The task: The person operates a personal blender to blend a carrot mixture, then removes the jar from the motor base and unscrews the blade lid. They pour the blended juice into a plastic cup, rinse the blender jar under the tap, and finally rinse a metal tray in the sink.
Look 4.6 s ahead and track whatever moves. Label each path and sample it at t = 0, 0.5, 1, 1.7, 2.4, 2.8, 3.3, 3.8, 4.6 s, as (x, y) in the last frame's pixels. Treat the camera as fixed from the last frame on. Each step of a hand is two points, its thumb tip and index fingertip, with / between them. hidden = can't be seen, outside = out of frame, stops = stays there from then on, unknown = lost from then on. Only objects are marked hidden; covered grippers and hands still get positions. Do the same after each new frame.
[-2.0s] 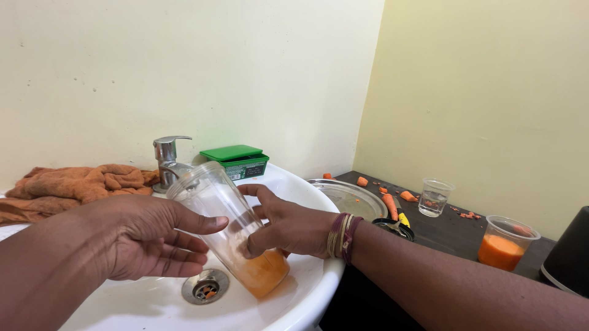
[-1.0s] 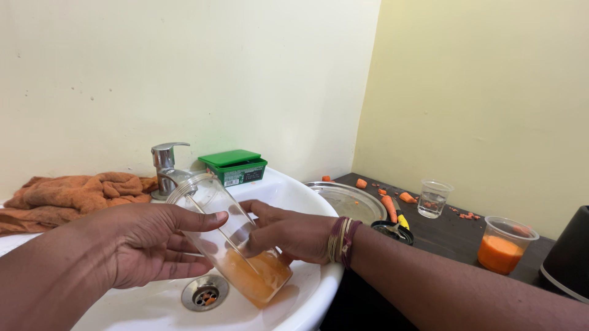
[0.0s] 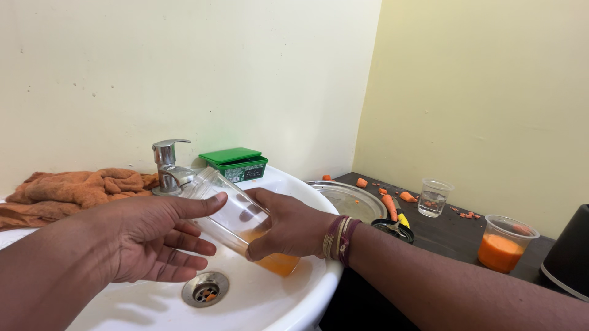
clear plastic blender jar: (239, 221) (245, 220) (249, 226) (259, 199) (238, 213) (237, 218) (236, 219) (234, 219) (232, 220)
left hand: (223, 201)/(197, 232) (221, 240)/(173, 261) (221, 263)/(171, 276) (225, 243)/(179, 279) (232, 247)/(206, 256) (239, 244)/(209, 250) (238, 240)/(209, 251) (238, 239)/(211, 250) (229, 214)/(217, 232)
right hand: (250, 256)/(240, 205) (272, 246)/(243, 194) (293, 229)/(233, 205) (287, 222)/(260, 174) (247, 247)/(249, 179) (250, 241)/(249, 186) (244, 266)/(246, 188) (247, 271)/(240, 183) (242, 275)/(243, 182)

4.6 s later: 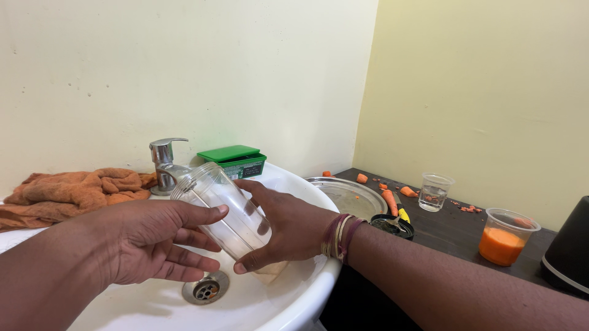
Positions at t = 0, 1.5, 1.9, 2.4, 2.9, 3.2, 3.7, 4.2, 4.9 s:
clear plastic blender jar: (229, 219) (222, 227) (224, 226) (226, 224) (227, 224) (227, 222) (232, 225) (240, 226) (243, 208)
left hand: (226, 213)/(215, 231) (225, 223)/(207, 241) (225, 228)/(210, 244) (227, 229)/(211, 243) (231, 229)/(219, 245) (233, 219)/(216, 244) (235, 222)/(219, 237) (233, 202)/(216, 246) (229, 242)/(212, 251)
right hand: (240, 274)/(240, 181) (244, 282)/(233, 192) (252, 264)/(236, 191) (246, 273)/(236, 198) (246, 274)/(240, 193) (240, 279)/(236, 186) (251, 254)/(238, 177) (243, 262)/(237, 196) (261, 254)/(240, 178)

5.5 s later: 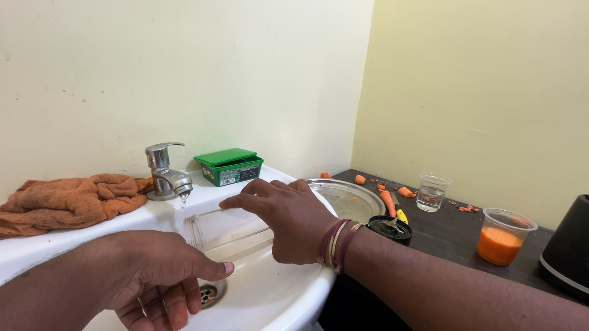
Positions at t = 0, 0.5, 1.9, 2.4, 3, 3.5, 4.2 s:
chrome tap lever: (160, 148) (160, 148) (160, 148) (168, 142) (174, 146) stops
left hand: (228, 266)/(192, 303) (220, 281)/(187, 303) (189, 171)/(154, 168) (197, 173)/(166, 141) (199, 178)/(177, 146) (195, 176)/(174, 164) (198, 176)/(177, 155)
right hand: (283, 243)/(224, 208) (293, 224)/(222, 206) (294, 220)/(227, 206) (294, 231)/(231, 207) (300, 234)/(233, 206) stops

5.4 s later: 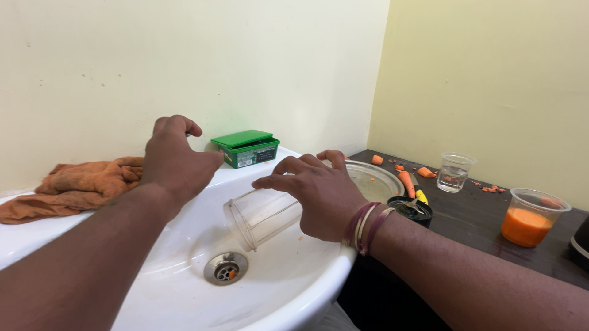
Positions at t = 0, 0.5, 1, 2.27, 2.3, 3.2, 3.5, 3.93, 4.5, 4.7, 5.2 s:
clear plastic blender jar: (278, 206) (281, 213) (281, 219) (278, 223) (278, 223) (395, 173) (463, 167) (487, 197) (491, 210) stops
black blender blade lid: (410, 211) (410, 211) (410, 211) (410, 211) (410, 211) (410, 211) (410, 211) (410, 211) (406, 209) (406, 206) (461, 134)
chrome tap lever: (188, 135) (191, 137) (194, 142) (172, 146) (172, 146) (170, 139) (170, 139) (170, 139) hidden hidden hidden
left hand: (217, 160)/(197, 137) (219, 162)/(203, 138) (216, 167)/(201, 140) (225, 164)/(207, 150) (225, 164)/(206, 149) (245, 155)/(233, 151) (329, 154)/(312, 141) (426, 198)/(407, 185) (423, 219)/(379, 192) (416, 215)/(383, 190) (475, 128)/(433, 118)
right hand: (317, 218)/(252, 188) (326, 217)/(258, 190) (326, 224)/(258, 196) (322, 230)/(253, 201) (323, 229)/(253, 200) (394, 196)/(403, 143) (458, 187)/(478, 141) (476, 212)/(496, 171) (470, 230)/(493, 186) (470, 229)/(492, 186) (471, 216)/(492, 197)

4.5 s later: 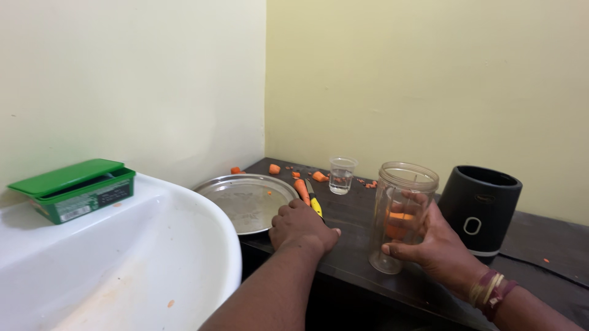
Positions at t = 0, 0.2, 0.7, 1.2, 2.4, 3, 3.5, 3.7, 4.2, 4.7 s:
clear plastic blender jar: (399, 219) (397, 217) (399, 214) (399, 214) (403, 215) (405, 219) (397, 194) (394, 199) (373, 190) (378, 192)
black blender blade lid: (319, 228) (319, 225) (358, 146) (409, 143) (415, 158) (415, 161) (374, 134) (361, 139) (323, 139) (324, 143)
left hand: (338, 234)/(292, 209) (330, 232)/(296, 206) (372, 138)/(334, 125) (437, 156)/(391, 125) (434, 174)/(399, 151) (458, 178)/(388, 140) (415, 134)/(353, 131) (396, 133)/(342, 137) (357, 130)/(311, 142) (355, 132)/(317, 143)
right hand: (382, 245)/(399, 191) (381, 245)/(398, 190) (381, 229)/(400, 201) (379, 229)/(398, 200) (385, 229)/(398, 203) (394, 242)/(390, 201) (387, 234)/(407, 201) (405, 233)/(395, 204) (396, 233)/(393, 202) (426, 204)/(384, 217)

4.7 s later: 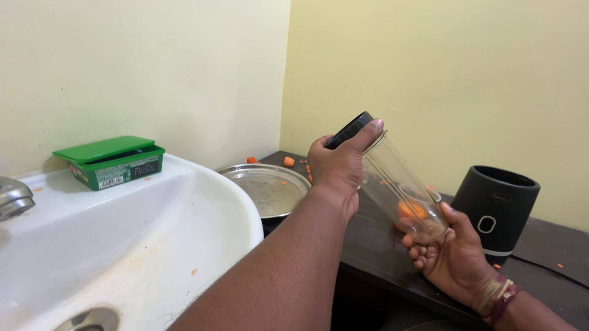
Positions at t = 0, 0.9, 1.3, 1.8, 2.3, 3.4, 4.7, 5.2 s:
clear plastic blender jar: (398, 187) (403, 185) (402, 188) (403, 188) (408, 187) (394, 192) (419, 210) (420, 220)
black blender blade lid: (350, 132) (355, 130) (354, 133) (361, 132) (367, 131) (348, 139) (413, 149) (424, 148)
left hand: (380, 124)/(339, 136) (387, 125)/(339, 137) (388, 125)/(341, 139) (397, 127)/(343, 138) (407, 127)/(349, 136) (383, 131)/(336, 147) (459, 159)/(389, 141) (466, 168)/(403, 141)
right hand: (444, 202)/(400, 213) (463, 207)/(407, 215) (459, 205)/(405, 213) (436, 218)/(411, 206) (446, 211)/(417, 200) (436, 216)/(406, 211) (383, 243)/(404, 205) (395, 255)/(396, 205)

